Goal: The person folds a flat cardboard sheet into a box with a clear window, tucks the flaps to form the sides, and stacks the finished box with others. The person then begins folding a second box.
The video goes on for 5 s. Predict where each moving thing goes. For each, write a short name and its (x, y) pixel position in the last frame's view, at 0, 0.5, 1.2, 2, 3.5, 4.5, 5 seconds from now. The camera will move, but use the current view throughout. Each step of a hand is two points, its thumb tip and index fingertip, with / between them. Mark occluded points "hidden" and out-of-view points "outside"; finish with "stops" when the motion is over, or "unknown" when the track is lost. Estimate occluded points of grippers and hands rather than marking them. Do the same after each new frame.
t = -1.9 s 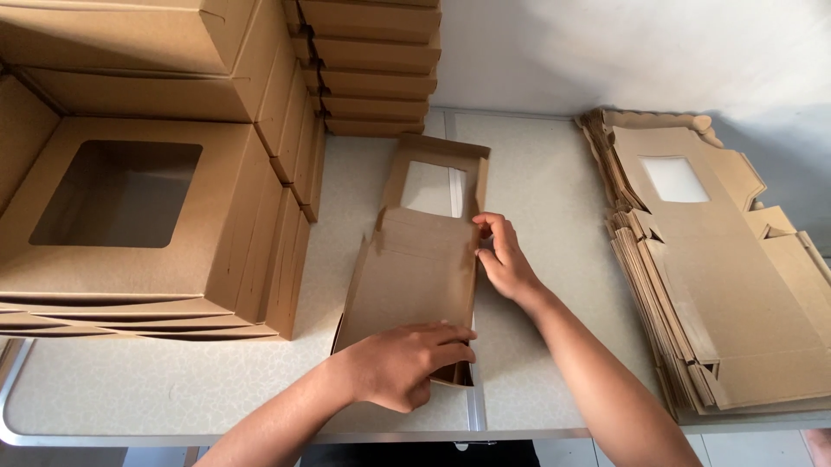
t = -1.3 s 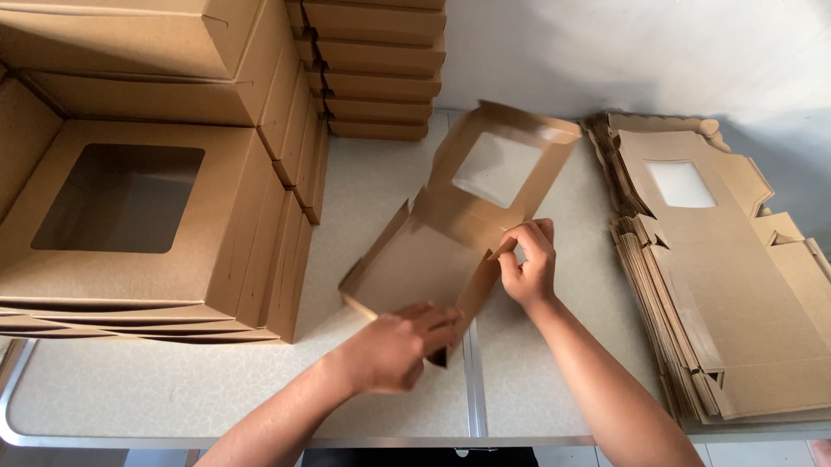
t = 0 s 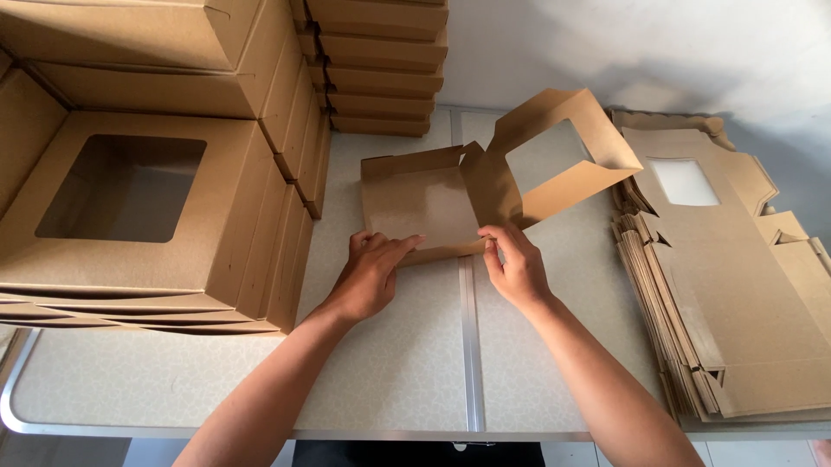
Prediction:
folded cardboard box with clear window: (480, 189) (483, 193) (480, 191) (444, 244) (438, 252) (487, 255) (446, 243)
left hand: (394, 266)/(422, 242) (396, 263)/(423, 242) (402, 273)/(429, 254) (381, 242)/(366, 217) (370, 228)/(375, 229) (417, 268)/(415, 239) (386, 243)/(382, 217)
right hand: (491, 241)/(480, 235) (495, 239)/(484, 229) (487, 244)/(480, 243) (513, 267)/(505, 276) (504, 275)/(498, 286) (544, 239)/(534, 243) (512, 243)/(512, 233)

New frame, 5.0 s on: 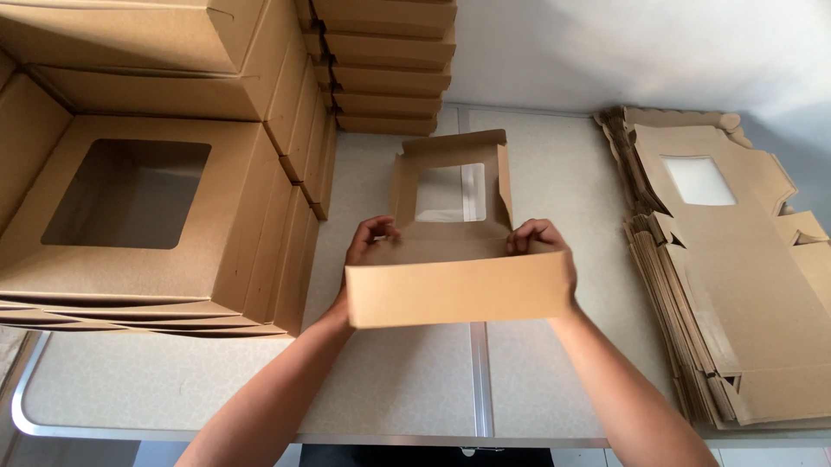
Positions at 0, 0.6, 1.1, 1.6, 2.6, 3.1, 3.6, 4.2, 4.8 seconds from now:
folded cardboard box with clear window: (454, 246) (428, 253) (434, 253) (469, 227) (492, 225) (453, 230) (454, 223) (450, 221) (442, 225)
left hand: (393, 247)/(389, 219) (376, 214)/(385, 211) (395, 239)/(394, 224) (384, 234)/(398, 226) (441, 298)/(421, 246) (410, 260)/(396, 218) (391, 242)/(394, 220) (394, 248)/(388, 222) (383, 243)/(387, 217)
right hand: (522, 246)/(522, 236) (514, 292)/(492, 234) (467, 304)/(514, 230) (508, 284)/(510, 252) (560, 249)/(555, 214) (521, 243)/(508, 239) (494, 287)/(515, 251) (507, 251)/(544, 217) (523, 254)/(543, 212)

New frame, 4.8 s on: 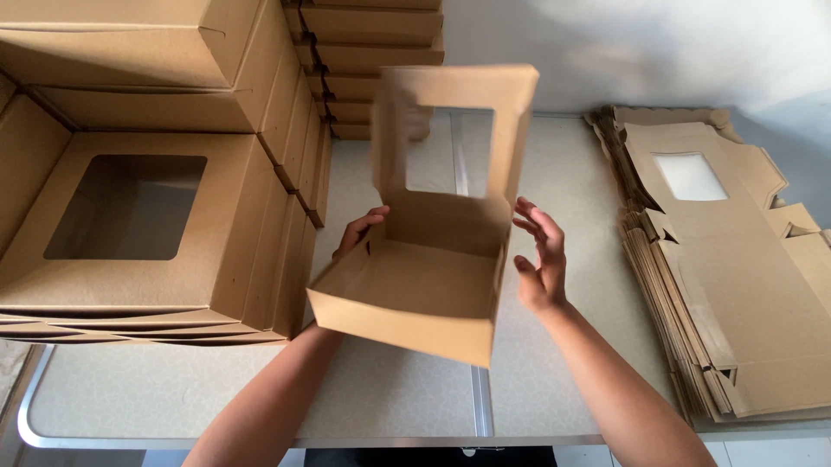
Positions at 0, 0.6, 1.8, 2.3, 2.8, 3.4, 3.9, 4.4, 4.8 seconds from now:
folded cardboard box with clear window: (435, 227) (451, 231) (473, 238) (434, 217) (430, 217) (427, 221) (436, 241) stops
left hand: (377, 246)/(381, 220) (378, 241)/(389, 222) (403, 258)/(419, 241) (372, 249)/(381, 240) (373, 255)/(383, 234) (372, 260)/(379, 242) (366, 255)/(381, 241) (355, 255)/(373, 242) (352, 256)/(374, 239)
right hand: (515, 252)/(533, 211) (506, 244)/(524, 197) (541, 228)/(554, 192) (537, 243)/(532, 213) (491, 275)/(510, 225) (487, 269)/(514, 223) (470, 319)/(544, 261) (478, 312)/(528, 241) (467, 303)/(504, 252)

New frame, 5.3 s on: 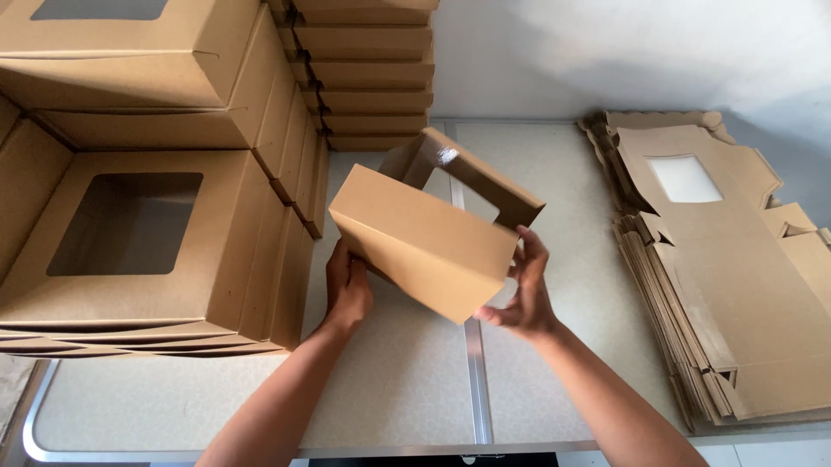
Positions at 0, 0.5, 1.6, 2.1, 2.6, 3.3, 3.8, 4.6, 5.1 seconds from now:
folded cardboard box with clear window: (435, 227) (481, 215) (457, 293) (454, 283) (460, 280) (468, 275) (460, 265) (460, 269) (455, 260)
left hand: (352, 262)/(367, 233) (385, 266)/(389, 223) (416, 347)/(388, 238) (404, 313)/(374, 228) (405, 313)/(377, 235) (400, 317)/(384, 245) (402, 329)/(378, 244) (399, 312)/(379, 247) (395, 303)/(376, 245)
right hand: (474, 316)/(521, 231) (526, 272)/(552, 225) (541, 255)/(512, 254) (540, 247)/(516, 252) (545, 243)/(517, 248) (541, 272)/(530, 233) (517, 295)/(535, 226) (520, 298)/(542, 222) (504, 289)/(533, 219)

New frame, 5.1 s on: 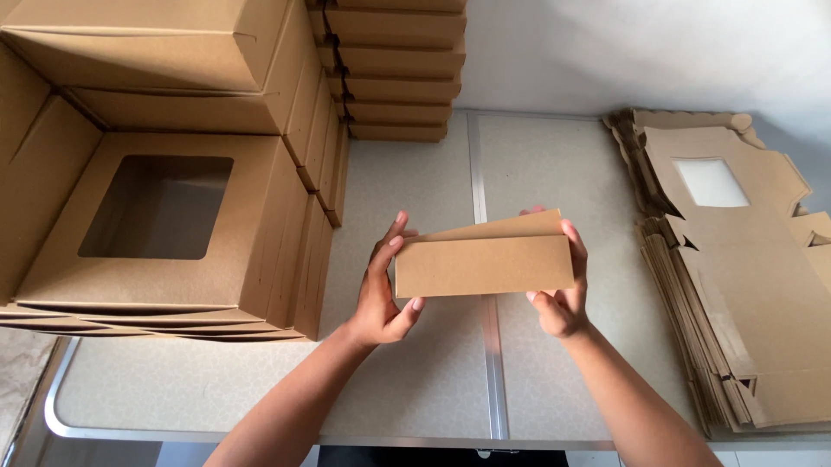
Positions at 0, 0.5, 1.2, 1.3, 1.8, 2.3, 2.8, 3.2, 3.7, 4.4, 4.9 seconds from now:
folded cardboard box with clear window: (483, 257) (484, 266) (475, 252) (474, 245) (480, 241) (474, 251) (478, 248) (479, 237) (470, 219) (464, 223) (462, 238)
left hand: (422, 297)/(405, 238) (424, 310)/(397, 245) (413, 296)/(403, 249) (416, 296)/(405, 253) (419, 334)/(361, 215) (432, 352)/(374, 219) (452, 334)/(376, 217) (453, 325)/(389, 218) (388, 251)/(390, 205) (379, 232)/(383, 213) (375, 239)/(380, 219)
right hand: (529, 288)/(566, 219) (530, 289)/(580, 238) (517, 283)/(568, 248) (515, 280)/(558, 249) (528, 271)/(571, 248) (527, 272)/(569, 253) (532, 265)/(568, 238) (528, 256)/(572, 225) (515, 276)/(579, 240) (499, 285)/(521, 277) (504, 279)/(503, 263)

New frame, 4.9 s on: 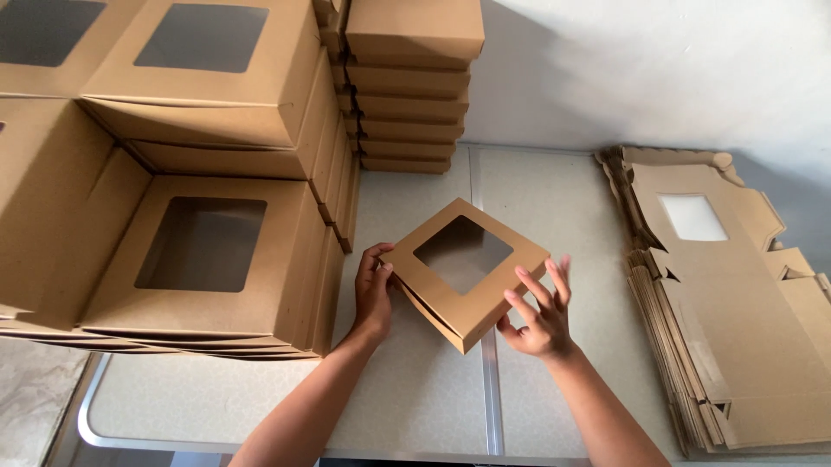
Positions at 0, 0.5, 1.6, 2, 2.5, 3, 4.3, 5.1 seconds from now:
folded cardboard box with clear window: (465, 266) (468, 256) (328, 264) (264, 247) (203, 233) (191, 227) (197, 231) (197, 231)
flat cardboard sheet with window: (740, 292) (740, 292) (740, 292) (740, 292) (740, 292) (740, 292) (745, 284) (657, 294)
left hand: (386, 264)/(390, 245) (386, 267)/(384, 242) (383, 238)/(361, 228) (393, 221)/(362, 205) (357, 228)/(356, 208) (406, 253)/(409, 248) (423, 278)/(424, 283) (429, 282)/(430, 289)
right hand: (502, 305)/(501, 292) (510, 296)/(507, 286) (433, 294)/(398, 289) (361, 260)/(320, 244) (317, 248)/(260, 230) (338, 251)/(263, 226) (657, 311)/(664, 320) (587, 306)/(583, 313)

